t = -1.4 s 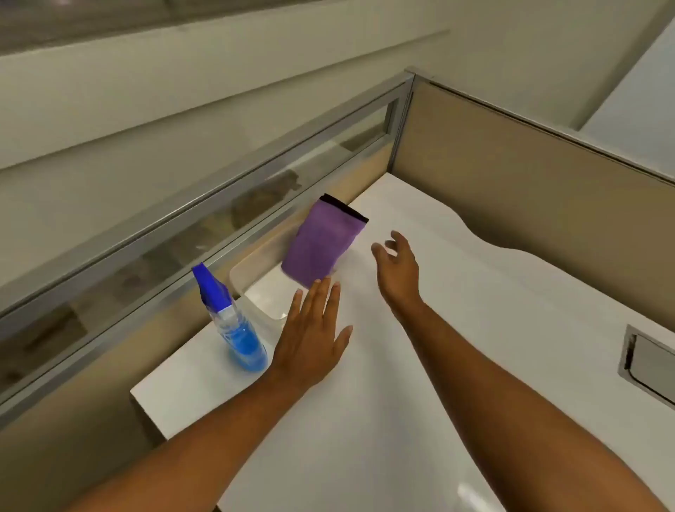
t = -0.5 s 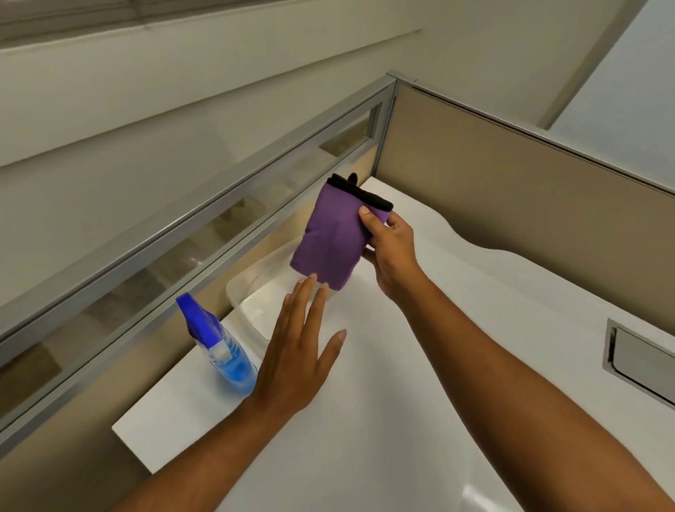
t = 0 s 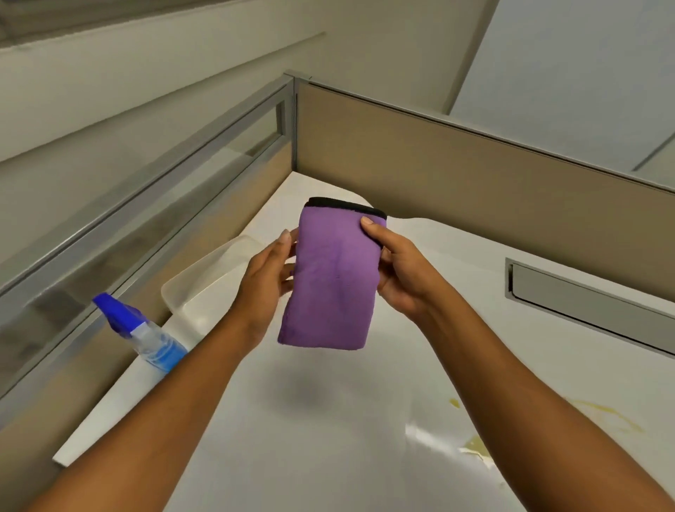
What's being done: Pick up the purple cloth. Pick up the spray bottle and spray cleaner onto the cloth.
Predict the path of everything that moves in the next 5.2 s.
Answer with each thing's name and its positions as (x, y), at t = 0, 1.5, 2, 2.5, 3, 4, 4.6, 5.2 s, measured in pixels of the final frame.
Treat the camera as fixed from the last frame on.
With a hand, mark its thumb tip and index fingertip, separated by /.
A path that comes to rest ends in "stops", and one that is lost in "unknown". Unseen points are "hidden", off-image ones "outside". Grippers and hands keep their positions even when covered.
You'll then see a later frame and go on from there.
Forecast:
purple cloth with black trim: (333, 274) hidden (303, 353) (296, 360) (338, 352) (364, 346) (367, 335) (368, 337)
blue spray bottle: (148, 338) (148, 338) (155, 365) (159, 387) (256, 398) (354, 350) (319, 375) (342, 382)
left hand: (285, 234)/(308, 229) (141, 373)/(95, 384) (154, 350)/(124, 308) (181, 353)/(187, 341) (300, 347)/(282, 377) (365, 346)/(347, 355) (328, 376)/(311, 386) (355, 379)/(337, 377)

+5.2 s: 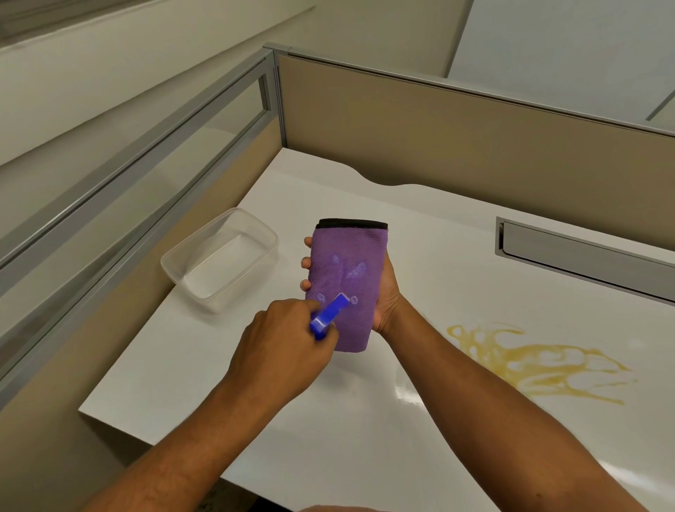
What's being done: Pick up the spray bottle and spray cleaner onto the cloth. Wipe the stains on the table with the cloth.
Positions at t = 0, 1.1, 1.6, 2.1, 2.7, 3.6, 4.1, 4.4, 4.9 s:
purple cloth with black trim: (347, 284) (323, 287) (370, 289) (515, 345) (608, 472) (513, 379) (493, 348) (516, 412) (483, 316)
blue spray bottle: (323, 323) (142, 315) (155, 317) (177, 336) hidden hidden hidden hidden hidden
left hand: (332, 318)/(317, 319) (142, 267)/(144, 266) (175, 292)/(154, 282) (349, 373)/(337, 351) (416, 346)/(415, 298) (413, 352)/(411, 297) (409, 339)/(409, 297) (408, 332)/(410, 297) (401, 324)/(411, 296)
right hand: (360, 229)/(301, 250) (313, 240)/(277, 255) (362, 243)/(328, 251) (527, 297)/(481, 292) (656, 427)/(583, 398) (506, 391)/(519, 365) (487, 351)/(492, 327) (514, 415)/(524, 391) (479, 313)/(491, 295)

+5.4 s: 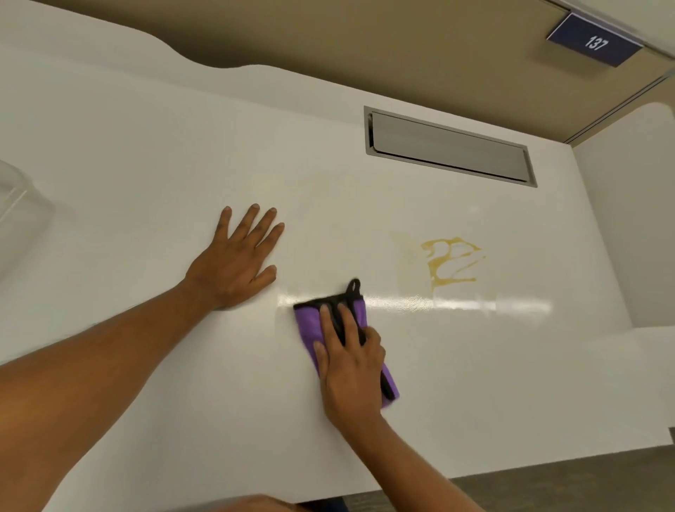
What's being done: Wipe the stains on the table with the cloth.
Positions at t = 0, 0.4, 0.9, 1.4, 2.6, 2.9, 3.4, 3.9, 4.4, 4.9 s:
purple cloth with black trim: (337, 338) (345, 230) (439, 318) (381, 358) (422, 252) (397, 339) (453, 242) (436, 334) (371, 254) (435, 275)
left hand: (273, 264)/(276, 224) (287, 279)/(278, 224) (290, 284)/(279, 224) (292, 289)/(288, 228) (292, 296)/(287, 228) stops
right hand: (320, 344)/(330, 309) (334, 229)/(345, 205) (433, 313)/(450, 293) (374, 371)/(376, 341) (417, 248)/(430, 230) (389, 346)/(390, 317) (446, 238)/(459, 223) (431, 330)/(431, 312) (365, 253)/(372, 229) (428, 270)/(442, 252)

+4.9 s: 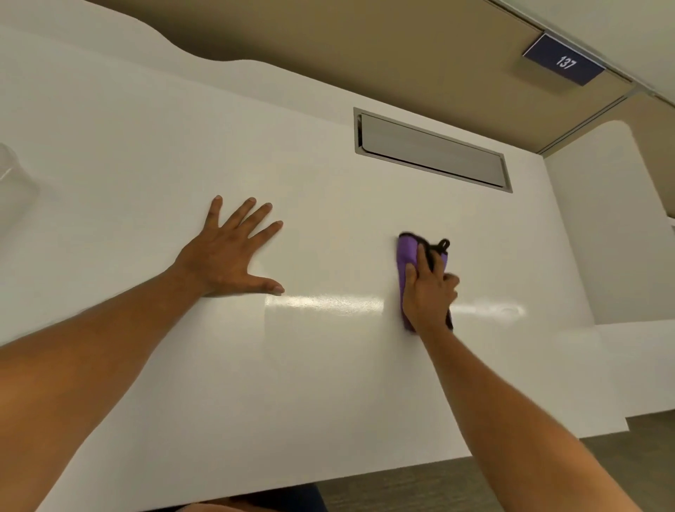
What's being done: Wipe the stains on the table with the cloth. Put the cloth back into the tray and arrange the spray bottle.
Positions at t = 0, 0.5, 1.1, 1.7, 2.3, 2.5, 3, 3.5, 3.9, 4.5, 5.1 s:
purple cloth with black trim: (419, 270) (362, 339) (405, 217) (324, 294) (317, 307) (391, 349) (401, 265) (303, 310) (304, 308) (322, 291) (171, 278)
left hand: (282, 288)/(279, 217) (281, 286)/(280, 218) (283, 286)/(281, 218) (280, 278)/(278, 218) (282, 275)/(270, 213) (282, 279)/(274, 215) (279, 263)/(273, 213) (262, 250)/(256, 209) (255, 262)/(267, 267) (268, 242)/(300, 251) (99, 216)/(140, 208)
right hand: (413, 265)/(426, 249) (351, 346)/(357, 317) (397, 212)/(408, 196) (311, 297)/(321, 268) (298, 311)/(310, 280) (377, 351)/(388, 327) (391, 257)/(404, 241) (300, 300)/(297, 276) (322, 277)/(299, 277) (331, 257)/(323, 269) (185, 236)/(167, 223)

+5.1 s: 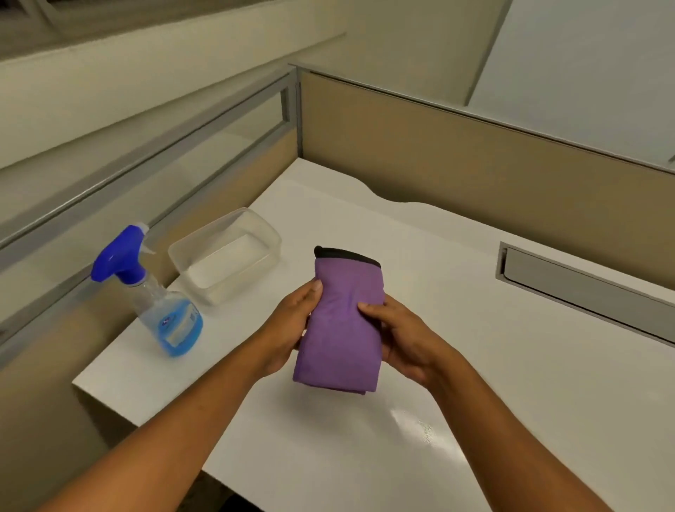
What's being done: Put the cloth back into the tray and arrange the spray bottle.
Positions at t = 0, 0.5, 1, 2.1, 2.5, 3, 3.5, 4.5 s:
purple cloth with black trim: (342, 321) (255, 210) (233, 199) (221, 200) (222, 201) (217, 199) (167, 200) (167, 200)
blue spray bottle: (155, 302) (155, 302) (155, 302) (155, 302) (155, 302) (155, 302) (155, 302) (191, 185)
left hand: (318, 277)/(334, 280) (210, 266)/(215, 259) (254, 300)/(238, 272) (261, 295)/(238, 260) (255, 298)/(236, 260) (258, 300)/(241, 260) (183, 331)/(170, 353) (177, 214)/(152, 174)
right hand: (356, 300)/(347, 291) (283, 205)/(285, 201) (259, 203)/(270, 195) (246, 205)/(259, 197) (247, 205)/(262, 198) (255, 206)/(275, 217) (174, 309)/(161, 271) (163, 185)/(182, 155)

